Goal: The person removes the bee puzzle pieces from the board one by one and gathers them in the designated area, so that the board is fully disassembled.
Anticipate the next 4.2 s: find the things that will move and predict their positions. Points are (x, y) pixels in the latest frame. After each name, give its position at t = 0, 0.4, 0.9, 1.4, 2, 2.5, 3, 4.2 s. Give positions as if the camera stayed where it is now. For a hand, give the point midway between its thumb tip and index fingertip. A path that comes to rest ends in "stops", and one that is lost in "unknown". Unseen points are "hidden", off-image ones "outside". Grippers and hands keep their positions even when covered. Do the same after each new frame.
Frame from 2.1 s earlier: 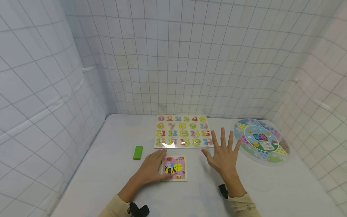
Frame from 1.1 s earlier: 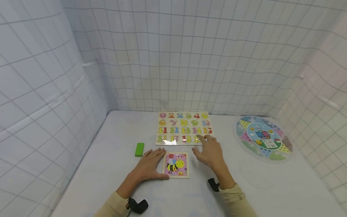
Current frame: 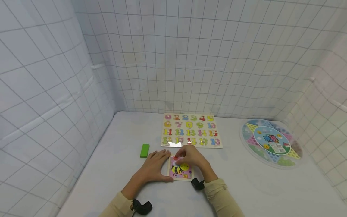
pink corner puzzle piece with red mark: (175, 159) (175, 159) (176, 159) (176, 159) (176, 158) (176, 158) (188, 158) (202, 160)
right hand: (170, 160) (169, 160) (169, 160) (169, 159) (169, 159) (171, 159) (185, 157) (197, 159)

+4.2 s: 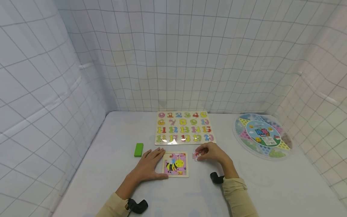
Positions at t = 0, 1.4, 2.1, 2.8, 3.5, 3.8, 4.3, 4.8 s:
right hand: (191, 156) (183, 155) (170, 156) stops

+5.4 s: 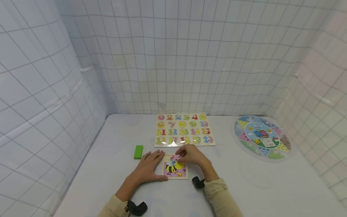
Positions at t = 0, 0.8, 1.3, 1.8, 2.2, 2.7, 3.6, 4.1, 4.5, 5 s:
pink edge puzzle piece: (177, 158) (194, 157) (203, 157) (204, 157) (204, 157) (204, 157) hidden hidden hidden hidden
right hand: (171, 158) (189, 157) (198, 157) (199, 157) (199, 157) (198, 157) (187, 157) (178, 158) stops

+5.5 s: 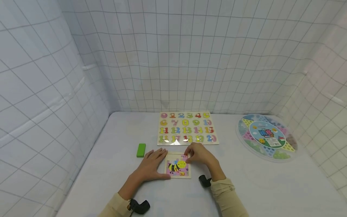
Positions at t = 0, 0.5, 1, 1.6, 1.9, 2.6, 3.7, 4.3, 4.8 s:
pink corner puzzle piece with yellow tab: (185, 158) (185, 157) (185, 157) (186, 157) (187, 157) (195, 155) (213, 156) stops
right hand: (179, 159) (179, 158) (180, 158) (182, 157) (182, 157) (190, 155) (207, 156) stops

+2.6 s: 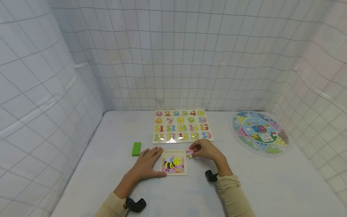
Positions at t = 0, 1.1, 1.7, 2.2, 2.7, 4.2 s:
pink corner puzzle piece with yellow tab: (190, 153) (208, 153) stops
right hand: (185, 153) (203, 153) (205, 153) (205, 153) (205, 153) (161, 161)

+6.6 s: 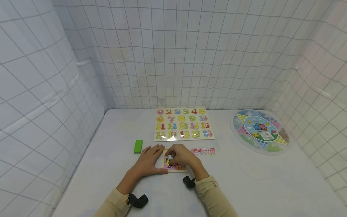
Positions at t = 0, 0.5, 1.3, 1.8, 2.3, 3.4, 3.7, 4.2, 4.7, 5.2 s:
puzzle piece with bee tail and wing: (169, 159) (170, 159) (170, 158) (176, 156) (189, 157) (196, 159) (196, 159) (196, 159) (195, 159) hidden
right hand: (162, 160) (162, 159) (163, 159) (170, 157) (183, 157) (190, 160) (190, 159) (191, 159) (190, 159) (183, 158)

